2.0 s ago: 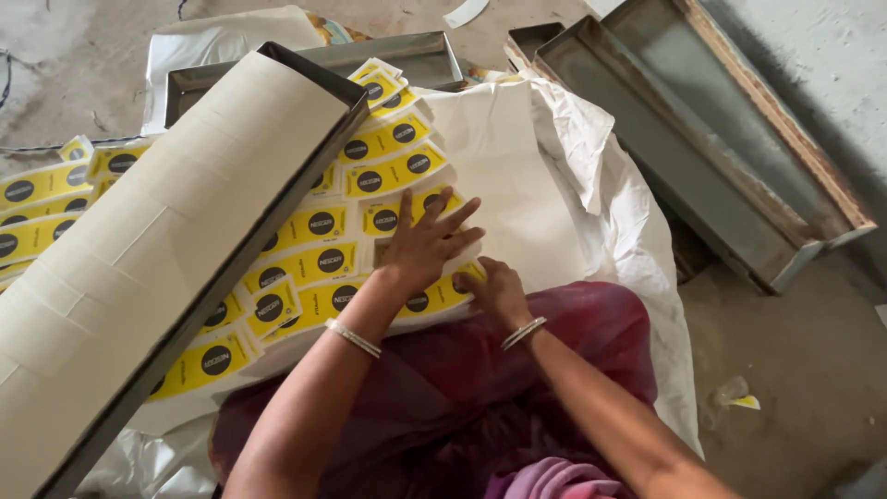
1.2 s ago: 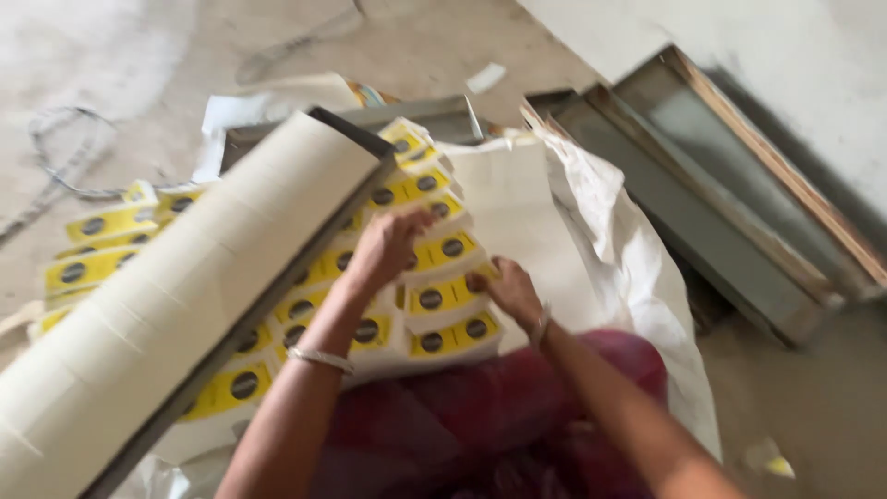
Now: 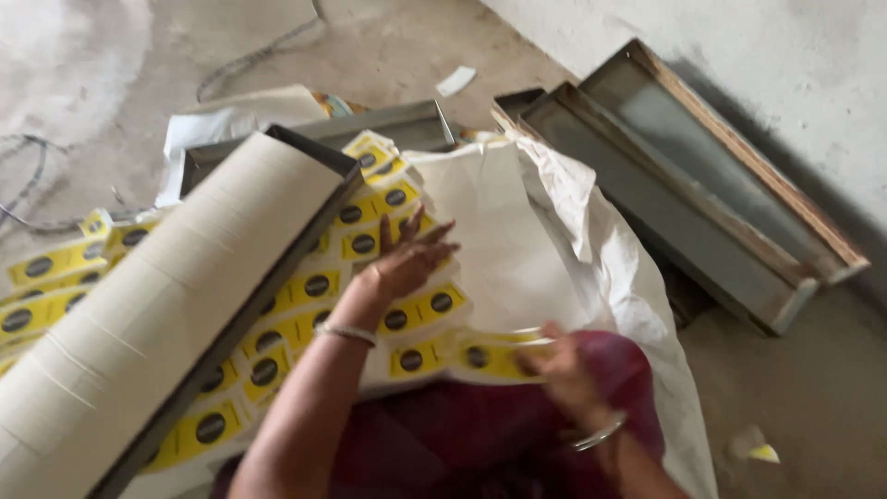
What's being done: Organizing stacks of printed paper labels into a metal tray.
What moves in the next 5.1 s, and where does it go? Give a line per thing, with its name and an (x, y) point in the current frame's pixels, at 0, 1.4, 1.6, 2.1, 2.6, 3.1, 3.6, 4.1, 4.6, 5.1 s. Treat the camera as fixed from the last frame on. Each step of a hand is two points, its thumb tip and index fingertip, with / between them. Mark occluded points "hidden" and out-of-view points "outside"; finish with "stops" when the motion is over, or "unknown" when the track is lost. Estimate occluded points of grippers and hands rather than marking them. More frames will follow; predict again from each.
stack of yellow Nescafe labels: (499, 358) (299, 373) (262, 382) (243, 372) (225, 399) (243, 381) (274, 293) (294, 135) (317, 159) (308, 156)
left hand: (440, 261)/(457, 246) (161, 479)/(191, 397) (177, 472)/(212, 399) outside/(76, 473) (241, 422)/(104, 418) (245, 403)/(139, 378) (234, 340)/(103, 297) (276, 242)/(254, 208) (289, 188)/(283, 159) (323, 195)/(319, 154)
right hand: (519, 350)/(524, 336) (327, 365)/(312, 340) (306, 370)/(281, 350) (259, 377)/(239, 358) (259, 373)/(220, 362) (288, 357)/(274, 348) (313, 292)/(310, 260) (314, 152)/(313, 129) (316, 172)/(328, 154) (349, 188)/(346, 173)

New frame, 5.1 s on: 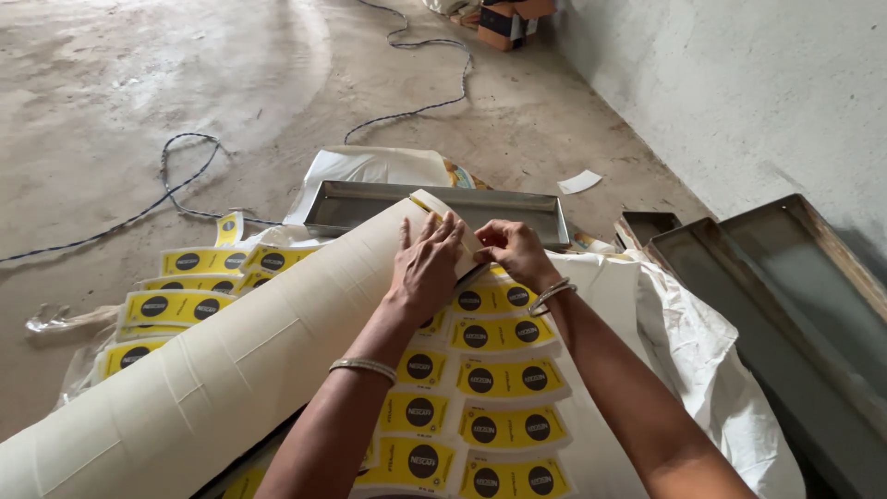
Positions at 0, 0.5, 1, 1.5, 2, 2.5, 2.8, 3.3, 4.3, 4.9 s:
thin stack of yellow Nescafe labels: hidden hidden hidden hidden (516, 361) (502, 357) (501, 351) (525, 359) (608, 364) (608, 396)
left hand: (450, 258)/(459, 220) (394, 201)/(406, 193) (463, 249)/(462, 207) (480, 297)/(495, 249) (506, 359)/(524, 335) (489, 324)/(522, 308) (517, 312)/(543, 295) (509, 313)/(536, 300) (513, 357)/(551, 293) (514, 339)/(545, 293)
right hand: (474, 257)/(474, 241) (476, 260)/(483, 228) (491, 243)/(481, 220) (584, 348)/(587, 329) (530, 391)/(535, 377) (526, 348)/(546, 343) (514, 337)/(520, 332) (496, 357)/(514, 352) (626, 373)/(634, 377) (585, 418)/(588, 406)

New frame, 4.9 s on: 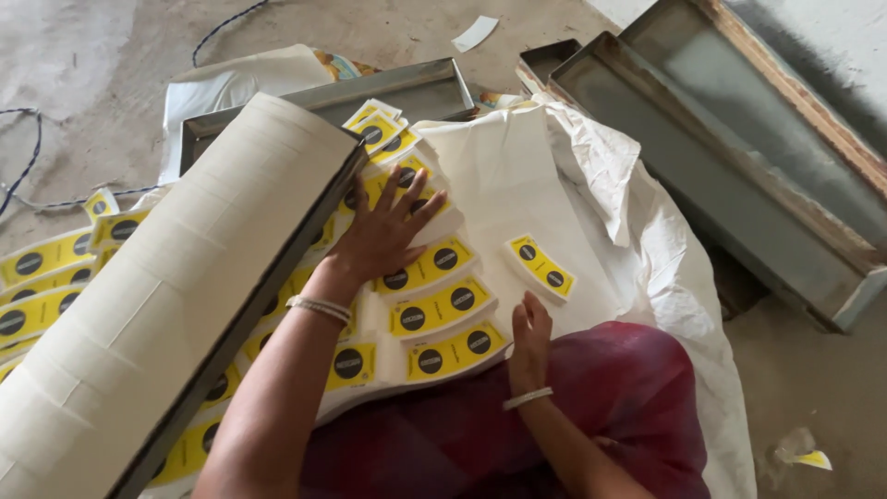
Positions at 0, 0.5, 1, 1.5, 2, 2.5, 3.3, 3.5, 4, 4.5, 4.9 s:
stack of yellow Nescafe labels: (421, 269) (420, 269) (420, 275) (429, 351) (536, 262) (522, 265) (539, 286) (538, 287) (513, 276) (529, 253) (292, 393)
left hand: (426, 251)/(441, 194) (436, 217)/(439, 172) (445, 226)/(468, 206) (419, 222)/(440, 198) (415, 206)/(432, 182) (425, 199)/(440, 176) (444, 218)/(460, 198) (441, 224)/(465, 192) (504, 393)/(521, 384) (454, 427)/(464, 413) (293, 386)/(270, 379)
right hand: (516, 303)/(522, 288) (457, 250)/(474, 246) (439, 258)/(445, 251) (473, 310)/(472, 312) (548, 272)/(556, 280) (520, 282)/(532, 267) (532, 300)/(556, 269) (532, 300)/(558, 266) (512, 297)/(536, 274) (540, 270)/(544, 272) (349, 376)/(333, 358)

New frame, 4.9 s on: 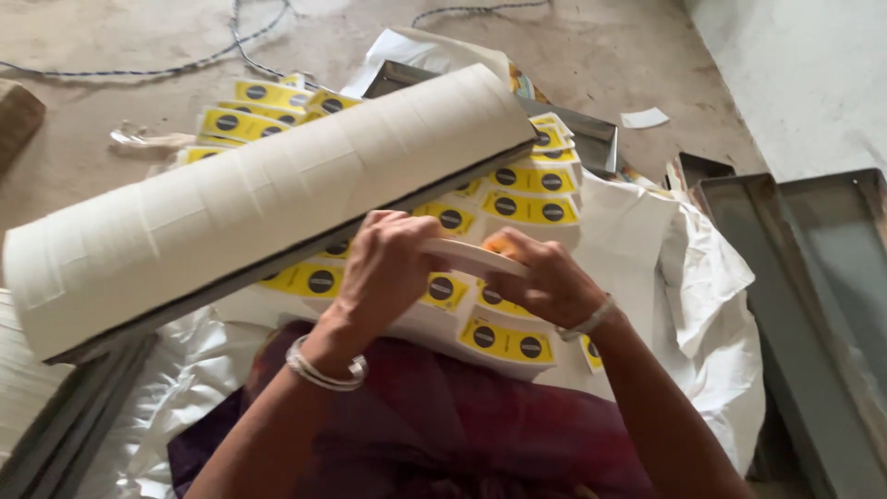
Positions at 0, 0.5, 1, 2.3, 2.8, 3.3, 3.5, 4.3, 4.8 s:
stack of yellow Nescafe labels: (471, 256) (396, 250) (408, 236) (462, 208) (591, 179) (590, 171) (582, 167) (513, 112) (513, 121)
left hand: (452, 261)/(445, 244) (332, 250)/(337, 220) (286, 272)/(273, 243) (448, 235)/(447, 190) (534, 182)/(548, 143) (508, 108)/(505, 108) (516, 106)/(501, 113) (494, 108)/(496, 99) (495, 82)/(480, 85)
right hand: (488, 281)/(477, 265) (430, 259)/(423, 239) (434, 232)/(420, 218) (521, 210)/(522, 185) (605, 159)/(603, 160) (570, 171)/(571, 170) (558, 169)/(559, 167) (513, 96)/(512, 88) (508, 107)/(515, 111)

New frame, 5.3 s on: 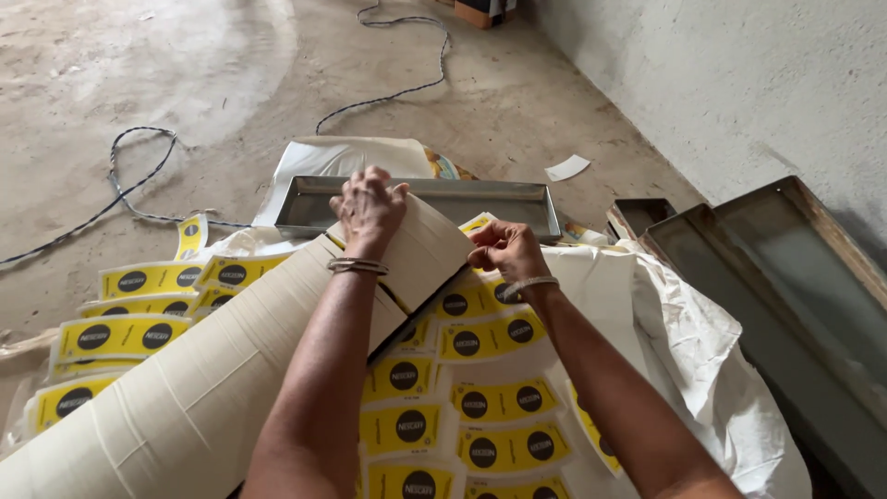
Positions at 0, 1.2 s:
long metal tray filled with labels: (236, 374) (217, 402)
left hand: (404, 187)/(386, 177) outside
right hand: (474, 250)/(467, 242) (427, 193)/(429, 202)

